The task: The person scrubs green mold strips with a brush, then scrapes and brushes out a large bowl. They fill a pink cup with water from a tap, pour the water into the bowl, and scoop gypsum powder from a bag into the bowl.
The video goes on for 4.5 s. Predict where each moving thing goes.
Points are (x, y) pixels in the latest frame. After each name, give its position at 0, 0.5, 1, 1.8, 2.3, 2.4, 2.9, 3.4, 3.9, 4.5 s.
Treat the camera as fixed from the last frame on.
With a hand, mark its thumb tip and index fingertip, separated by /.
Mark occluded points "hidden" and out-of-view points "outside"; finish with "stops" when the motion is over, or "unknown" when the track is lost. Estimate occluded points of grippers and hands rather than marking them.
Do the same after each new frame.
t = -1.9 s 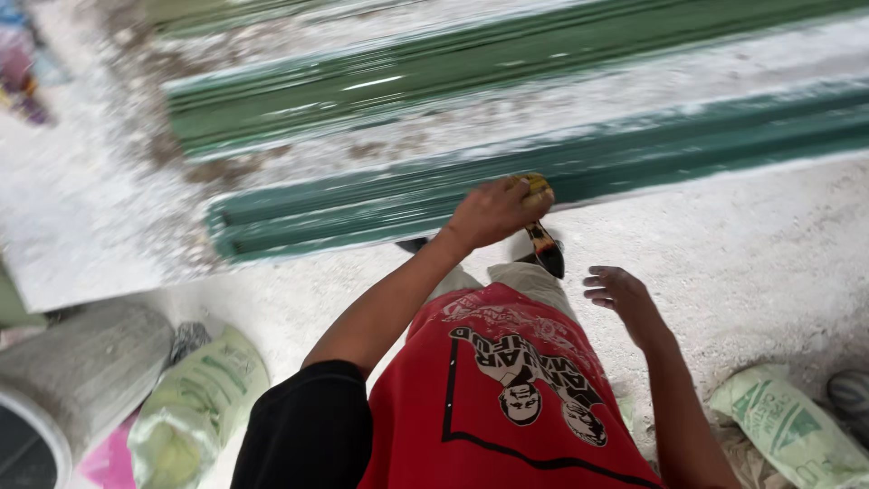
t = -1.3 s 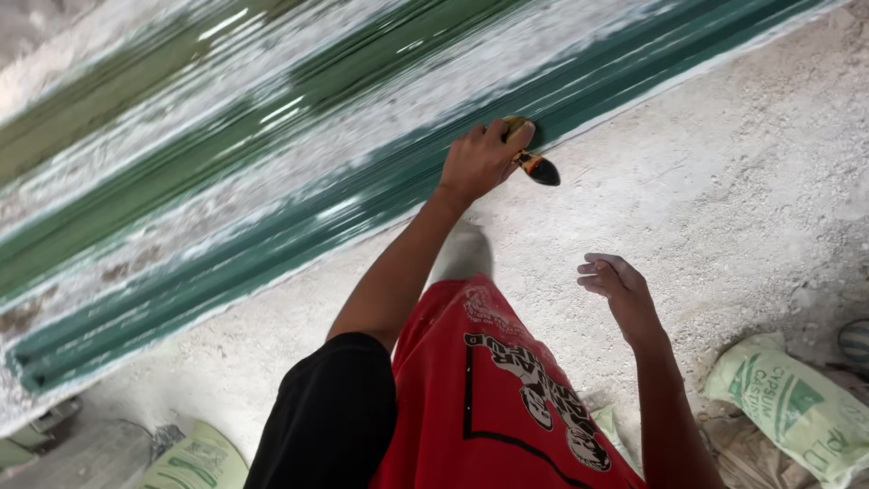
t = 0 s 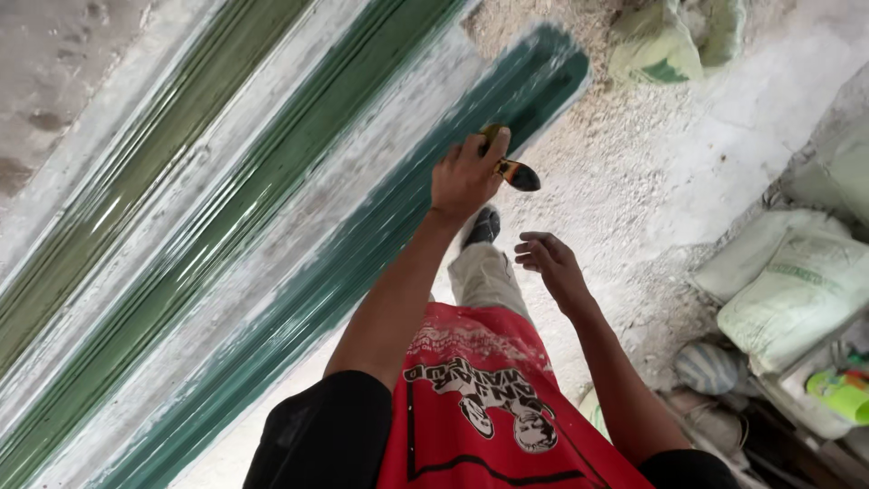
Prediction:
paintbrush with black-tipped wooden handle: (501, 160) (555, 65) (559, 94) (447, 135) (295, 266) (258, 297) (129, 414) outside outside outside
left hand: (497, 165)/(512, 127) (573, 66)/(577, 28) (566, 104)/(581, 66) (457, 146)/(455, 119) (306, 280)/(291, 275) (271, 313)/(257, 308) (145, 426)/(130, 420) outside outside outside
right hand: (532, 240)/(521, 236) (583, 232)/(567, 228) (630, 225)/(614, 218) (563, 215)/(550, 211) (408, 252)/(403, 252) (368, 280)/(366, 277) (219, 417)/(221, 410) outside outside outside

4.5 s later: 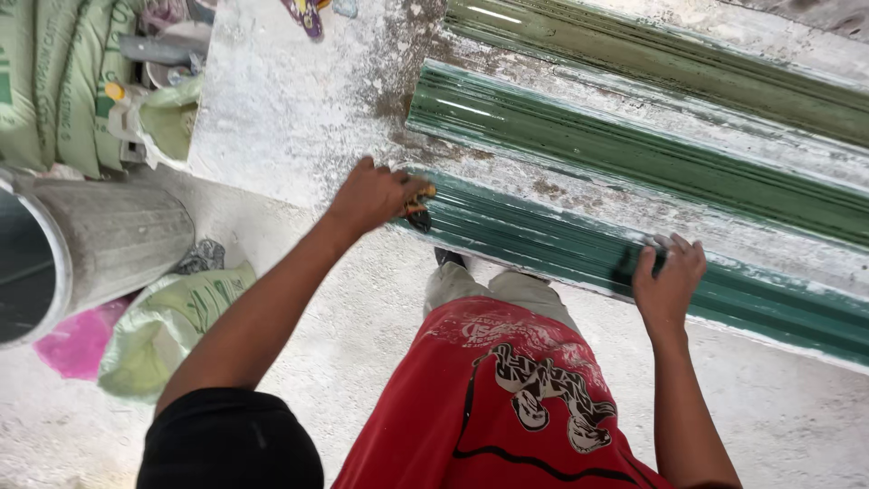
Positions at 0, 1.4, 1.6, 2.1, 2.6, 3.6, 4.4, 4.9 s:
paintbrush with black-tipped wooden handle: (417, 204) (757, 314) (825, 327) outside outside outside outside outside
left hand: (414, 206)/(422, 179) (746, 298)/(779, 288) (811, 318)/(853, 306) outside outside outside outside outside
right hand: (647, 252)/(657, 240) (761, 425)/(763, 415) (824, 469)/(826, 457) outside outside outside outside outside

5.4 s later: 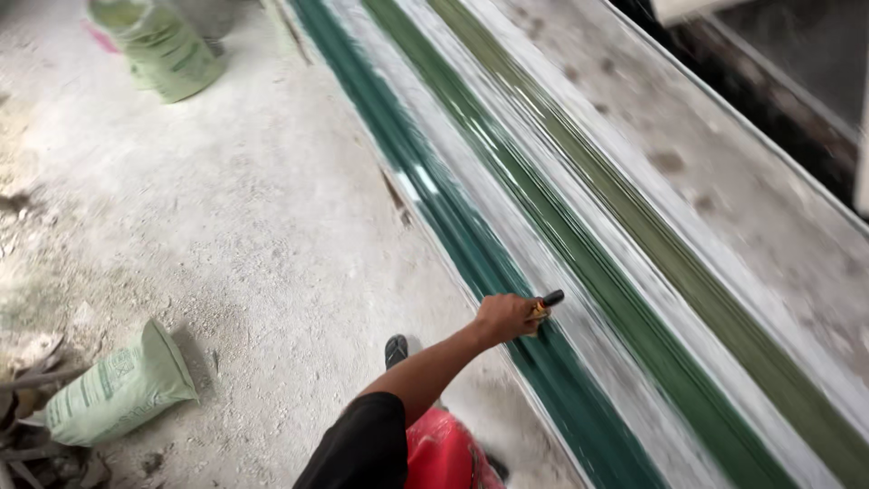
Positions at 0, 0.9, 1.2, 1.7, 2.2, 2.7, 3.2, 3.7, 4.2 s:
paintbrush with black-tipped wooden handle: (540, 308) (407, 114) (363, 61) outside outside outside outside outside outside
left hand: (536, 325)/(542, 307) (413, 134)/(420, 114) (370, 80)/(372, 63) (317, 7)/outside outside outside outside outside outside
right hand: (612, 411)/(589, 408) (398, 181)/(398, 187) (386, 105)/(385, 114) (346, 38)/(347, 47) (329, 6)/(329, 14) outside outside outside outside

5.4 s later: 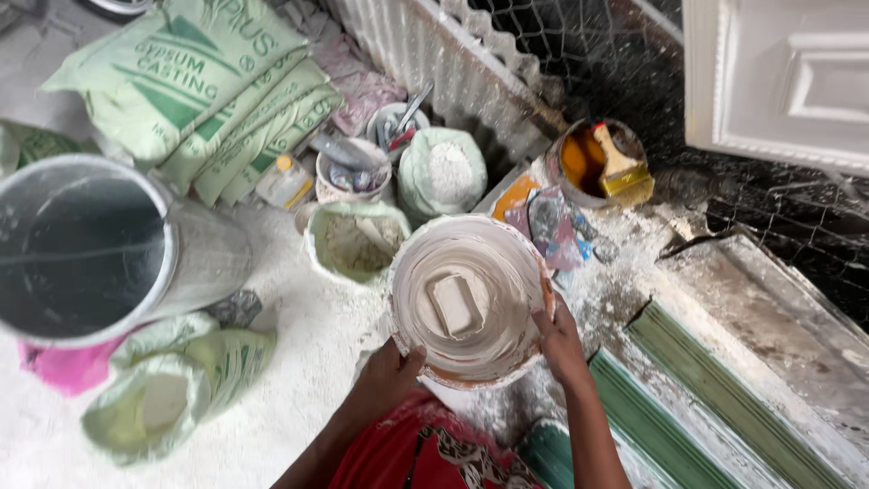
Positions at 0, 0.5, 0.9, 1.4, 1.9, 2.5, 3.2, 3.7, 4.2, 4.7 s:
large orange plaster-crusted bowl: (468, 299) (470, 310) (472, 315) (469, 325) stops
small black plaster-crusted scoop container: (455, 304) (449, 315) (458, 306) (476, 318) (464, 303) (464, 312) (468, 292) (458, 315) (476, 305) (488, 310)
left hand: (420, 346)/(419, 343) (406, 297)/(397, 277) (406, 317)/(389, 289) (477, 329)/(446, 278) (471, 294)/(431, 264) (460, 294)/(450, 274) (486, 311)/(446, 274) (438, 278)/(463, 285) (458, 295)/(445, 279) (482, 343)/(472, 286)
right hand: (535, 309)/(536, 289) (441, 335)/(452, 283) (467, 342)/(486, 286) (485, 319)/(503, 274) (486, 293)/(491, 288) (493, 297)/(464, 289) (501, 297)/(458, 309) (482, 331)/(496, 279) (494, 310)/(497, 279) (509, 329)/(516, 275)

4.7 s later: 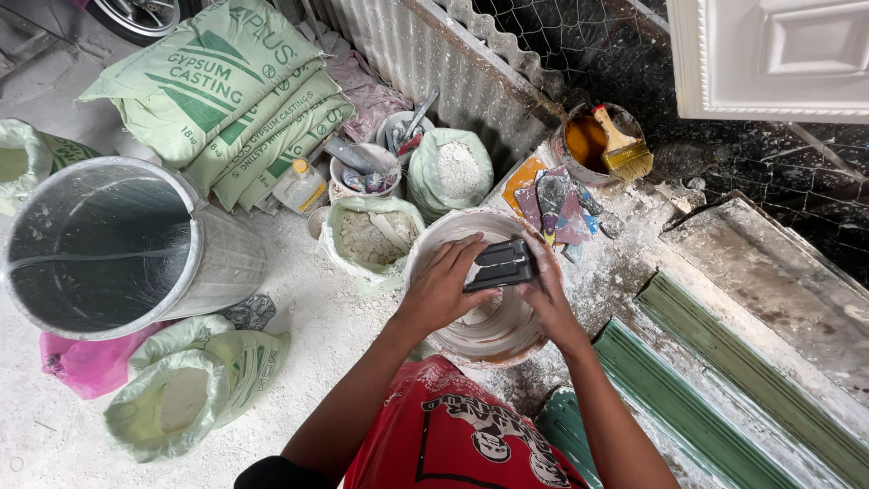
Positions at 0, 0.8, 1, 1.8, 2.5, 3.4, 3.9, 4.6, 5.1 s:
large orange plaster-crusted bowl: (482, 287) (482, 287) (482, 287) (482, 288) (530, 287) (530, 295) (530, 317) (509, 334) (480, 295)
small black plaster-crusted scoop container: (500, 265) (479, 264) (473, 264) (355, 180) (330, 175) (410, 220) (476, 204) (579, 220) (580, 213)
left hand: (496, 295)/(484, 242) (455, 237)/(462, 247) (436, 229)/(456, 245) (334, 194)/(327, 174) (351, 197)/(331, 172) (413, 220)/(401, 212) (442, 183)/(461, 202) (557, 189)/(541, 193) (459, 247)/(444, 225)
right hand: (520, 285)/(524, 236) (528, 251)/(516, 229) (508, 263)/(513, 244) (558, 284)/(571, 263) (583, 313)/(598, 290) (583, 323)/(588, 304) (576, 362)/(590, 344) (568, 376)/(577, 355) (528, 303)/(519, 297)

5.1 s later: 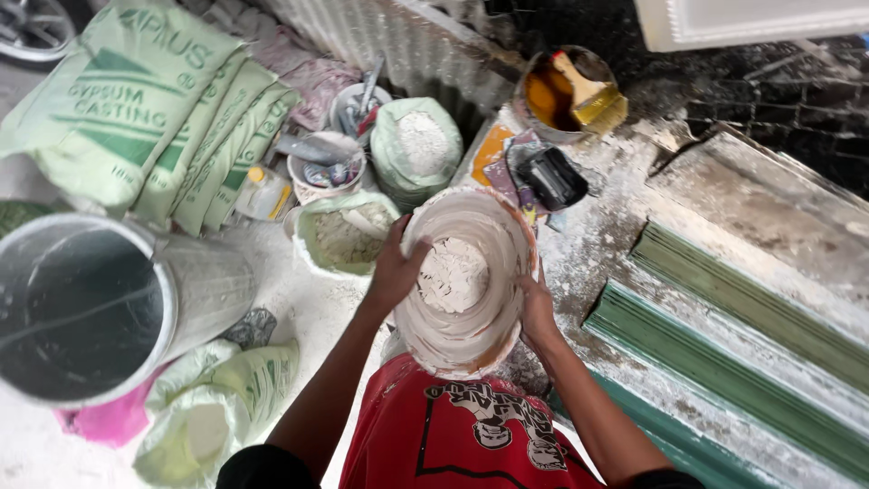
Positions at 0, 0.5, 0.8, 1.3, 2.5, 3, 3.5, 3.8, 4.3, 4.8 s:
large orange plaster-crusted bowl: (464, 281) (461, 273) (441, 269) (455, 270) (465, 278) (463, 280) (466, 274) (494, 316) (469, 258) (505, 344)
left hand: (430, 241)/(410, 217) (417, 286)/(416, 250) (383, 267)/(363, 245) (417, 203)/(396, 179) (439, 232)/(436, 205) (392, 260)/(392, 229) (387, 244)/(401, 235) (413, 278)/(426, 260) (419, 260)/(436, 253) (423, 305)/(454, 298)
right hand: (516, 276)/(506, 269) (509, 228)/(521, 202) (492, 223)/(489, 195) (511, 282)/(515, 262) (522, 277)/(538, 250) (526, 245)/(543, 228) (520, 282)/(504, 272) (544, 322)/(534, 291) (507, 254)/(520, 236) (518, 303)/(550, 263)

